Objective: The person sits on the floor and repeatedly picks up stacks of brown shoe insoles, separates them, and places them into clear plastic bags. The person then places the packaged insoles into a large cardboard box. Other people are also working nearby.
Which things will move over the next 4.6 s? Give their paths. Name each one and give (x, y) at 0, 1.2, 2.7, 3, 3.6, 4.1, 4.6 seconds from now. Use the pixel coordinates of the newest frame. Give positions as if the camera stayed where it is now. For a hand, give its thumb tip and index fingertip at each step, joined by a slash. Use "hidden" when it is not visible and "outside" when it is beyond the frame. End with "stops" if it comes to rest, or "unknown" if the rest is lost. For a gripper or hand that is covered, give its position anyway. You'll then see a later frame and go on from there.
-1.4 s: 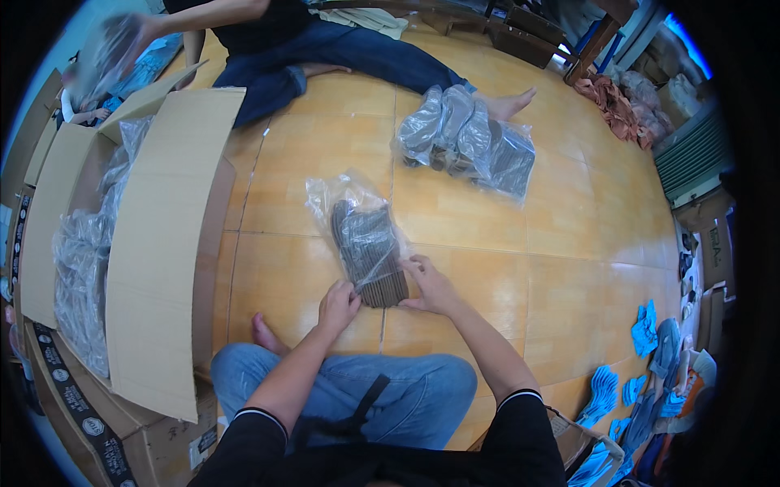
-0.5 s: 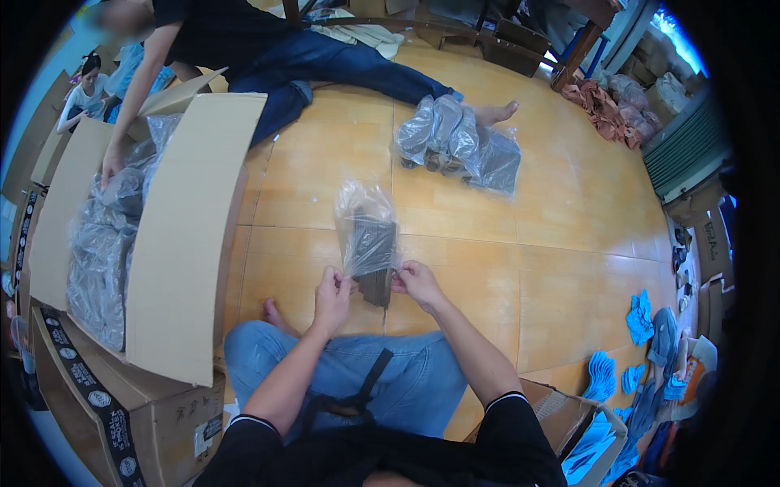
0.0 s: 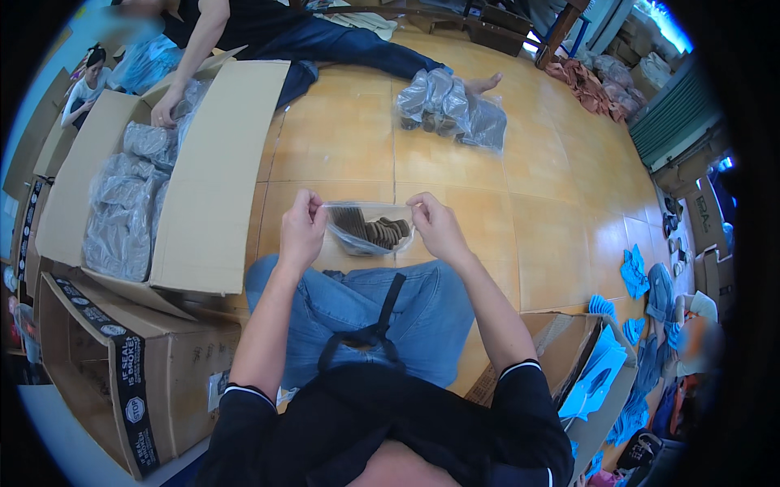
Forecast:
clear plastic bag of brown insoles: (368, 229) (385, 278) (373, 224) (360, 234) (389, 242) (400, 272) (298, 150)
left hand: (322, 202)/(316, 204) (416, 336)/(412, 332) (340, 211)/(349, 193) (320, 217)/(331, 202) (329, 213)/(363, 204) (369, 231)/(401, 249) (236, 186)/(272, 159)
right hand: (415, 209)/(414, 205) (414, 282)/(425, 265) (361, 200)/(376, 179) (336, 218)/(343, 214) (361, 235)/(388, 203) (397, 282)/(360, 289) (431, 245)/(453, 211)

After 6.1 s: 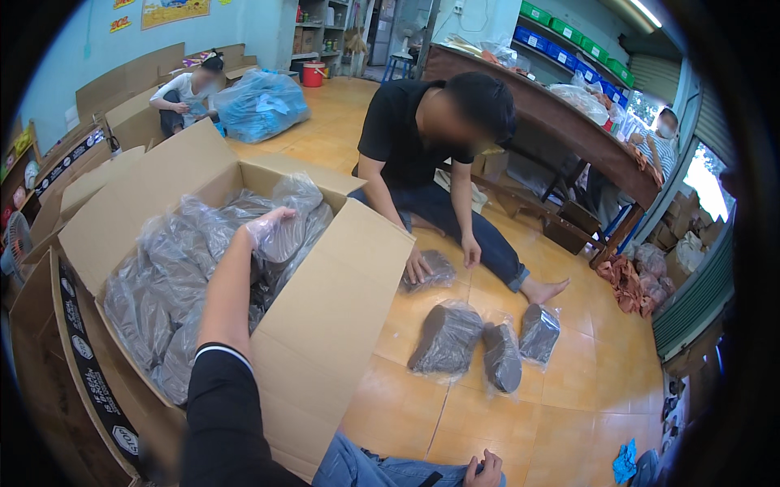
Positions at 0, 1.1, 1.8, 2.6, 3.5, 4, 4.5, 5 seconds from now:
clear plastic bag of brown insoles: (284, 237) (277, 241) (269, 225) stops
clear plastic bag: (446, 338) (446, 338) (446, 338) (446, 338) (466, 412) (503, 463) (526, 461) (523, 484)
thick stack of brown insoles: (446, 338) (446, 338) (446, 338) (446, 338) (461, 407) (474, 428) (484, 404) (468, 422)
left hand: (293, 211)/(295, 227) (298, 222)/(296, 225) (346, 137)/(351, 130) (306, 399)/(297, 390) (374, 426)/(373, 415) (404, 413)/(453, 392) (420, 396)/(469, 370) (423, 433)/(468, 399)
right hand: (478, 459)/(490, 451) (474, 458)/(486, 452) (470, 461)/(480, 455) (459, 403)/(453, 405) (489, 374)/(480, 382) (590, 476)/(578, 473) (466, 485)/(515, 452) (462, 474)/(524, 404)

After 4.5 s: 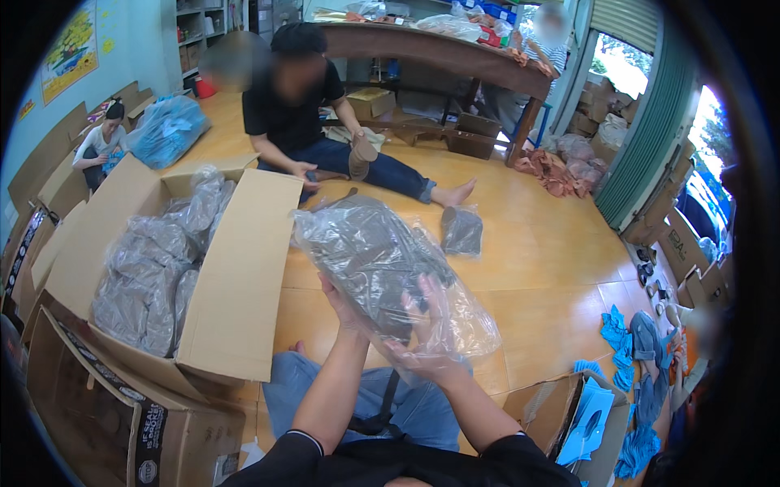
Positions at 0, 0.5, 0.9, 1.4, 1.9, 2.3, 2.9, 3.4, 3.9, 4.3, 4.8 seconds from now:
clear plastic bag: (392, 278) (383, 287) (392, 343) (306, 313) (290, 324) stops
thick stack of brown insoles: (375, 268) (368, 285) (379, 343) (405, 354) (461, 323) (463, 323) (461, 319) (458, 319) (434, 322) (412, 311) (363, 336)
left hand: (319, 274)/(356, 248) (321, 292)/(360, 267) (329, 290)/(334, 282) (267, 300)/(272, 300) (300, 356)/(296, 351) (295, 356)/(288, 350) (283, 359)/(277, 352) (305, 360)/(299, 343) (248, 383)/(256, 384) (369, 393)/(352, 345) (302, 329)/(346, 304)
right hand: (387, 339)/(407, 291) (372, 325)/(412, 259) (403, 320)/(386, 323) (434, 329)/(400, 333) (493, 321)/(450, 303) (490, 319)/(446, 300) (493, 315)/(447, 293) (498, 319)/(450, 295) (472, 327)/(438, 313) (417, 348)/(413, 314) (398, 344)/(414, 300)

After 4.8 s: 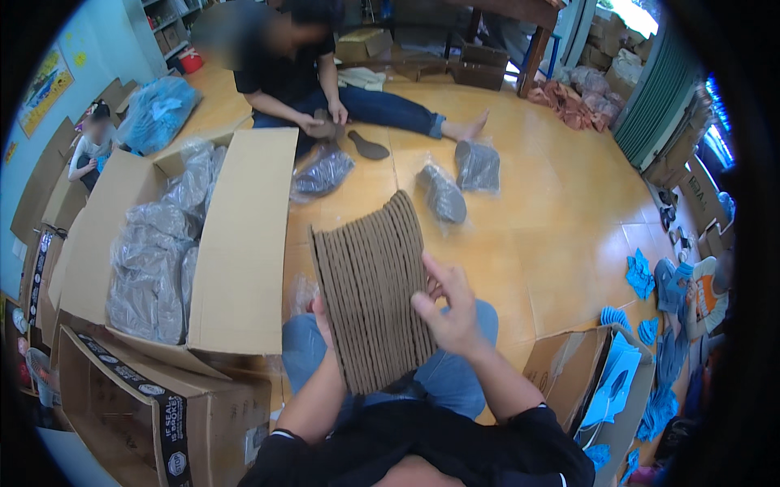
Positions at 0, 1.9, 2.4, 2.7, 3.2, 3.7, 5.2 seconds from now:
thick stack of brown insoles: (373, 296) (371, 284) (376, 276) (377, 275) (373, 272) (372, 273) (356, 270)
small stack of brown insoles: hidden hidden hidden hidden (399, 261) (417, 249) (418, 254)
left hand: (306, 295)/(352, 261) (357, 271)/(342, 275) (384, 285)/(345, 259) (388, 287)/(345, 258) (389, 288)/(345, 258) (389, 288)/(346, 258) (366, 273)/(331, 267)
right hand: (411, 304)/(427, 252) (384, 278)/(396, 266) (385, 274)/(394, 268) (391, 271)/(395, 268) (395, 273)/(401, 270) (405, 268)/(421, 256) (383, 290)/(396, 267)

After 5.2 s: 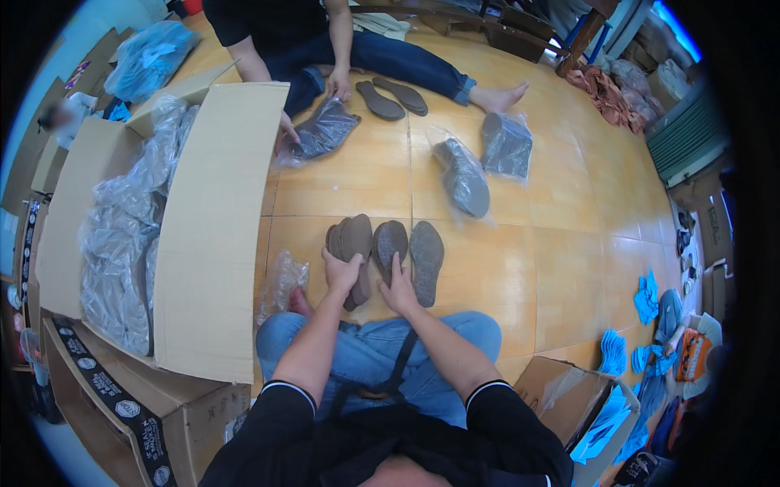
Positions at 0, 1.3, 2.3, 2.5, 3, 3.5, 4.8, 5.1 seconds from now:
thick stack of brown insoles: (351, 253) (365, 259) (353, 253) (359, 254) (377, 259) (375, 259) (421, 257) (410, 261)
left hand: (362, 258)/(323, 245) (373, 275)/(361, 242) (349, 264)/(361, 250) (357, 267)/(358, 246) (371, 271)/(371, 246) (355, 254)/(355, 240) (384, 270)/(361, 259) (382, 273)/(359, 261)
right hand: (380, 278)/(397, 252) (380, 259)/(405, 232) (406, 248)/(420, 241) (423, 256)/(448, 247) (368, 256)/(401, 226) (372, 254)/(410, 229) (414, 257)/(450, 253) (399, 260)/(440, 247)

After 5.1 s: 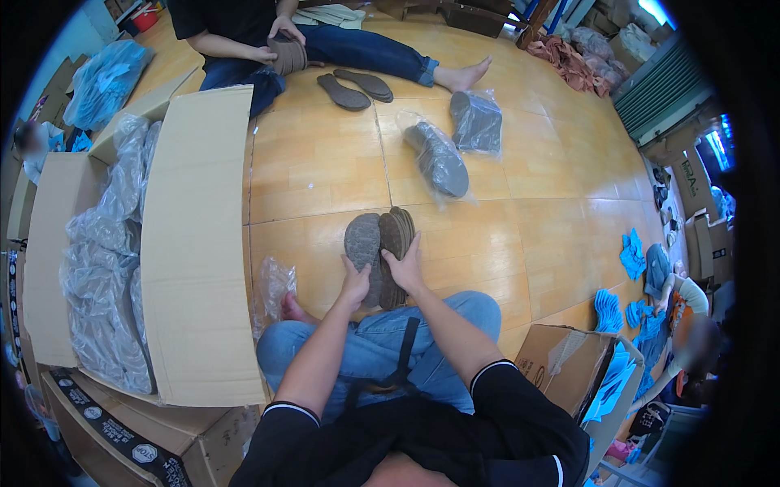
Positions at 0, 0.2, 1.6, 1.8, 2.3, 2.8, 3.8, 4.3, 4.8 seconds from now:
thick stack of brown insoles: (396, 250) (413, 238) (333, 301) (356, 305) (354, 303) (351, 306) (377, 306) (446, 302) (531, 277)
small stack of brown insoles: (363, 252) (368, 252) (379, 287) hidden hidden hidden hidden hidden hidden
few brown textured insoles: hidden hidden hidden hidden hidden hidden (337, 300) (354, 308) (376, 307)
left hand: (370, 265)/(344, 256) (367, 262)/(341, 253) (347, 324)/(349, 290) (351, 330)/(352, 294) (348, 329)/(344, 295) (354, 332)/(345, 298) (380, 333)/(350, 292) (369, 331)/(345, 296) (362, 315)/(388, 297)
right hand: (385, 250)/(423, 231) (407, 237)/(438, 221) (415, 287)/(423, 250) (391, 307)/(399, 276) (395, 309)/(404, 283) (395, 312)/(406, 271) (404, 316)/(435, 261) (466, 287)/(441, 273) (549, 275)/(532, 265)

